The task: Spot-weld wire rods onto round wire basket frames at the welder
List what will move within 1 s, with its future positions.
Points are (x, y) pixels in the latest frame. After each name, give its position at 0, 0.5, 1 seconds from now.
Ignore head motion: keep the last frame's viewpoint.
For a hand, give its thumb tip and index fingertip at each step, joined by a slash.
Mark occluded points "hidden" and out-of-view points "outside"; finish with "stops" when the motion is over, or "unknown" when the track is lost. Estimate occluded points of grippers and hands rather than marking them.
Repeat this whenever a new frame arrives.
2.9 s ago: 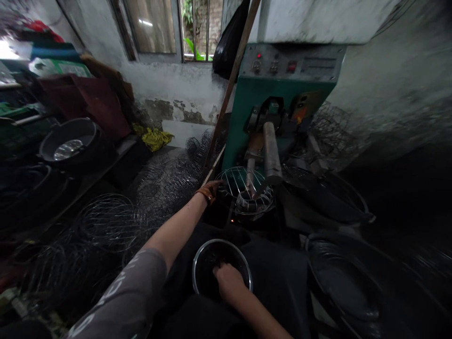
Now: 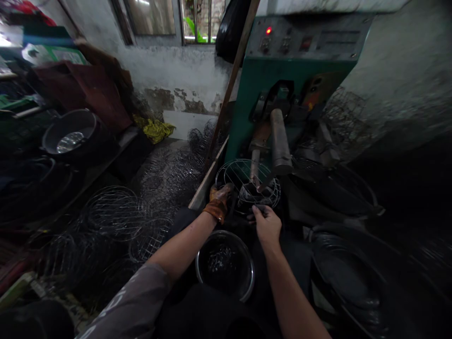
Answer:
short bent wire rod: (255, 206) (259, 196) (260, 194)
left hand: (235, 183)/(227, 184) (240, 176)/(232, 178) (239, 177)/(232, 175)
right hand: (252, 203)/(254, 208) (257, 194)/(258, 198) (259, 194)/(259, 197)

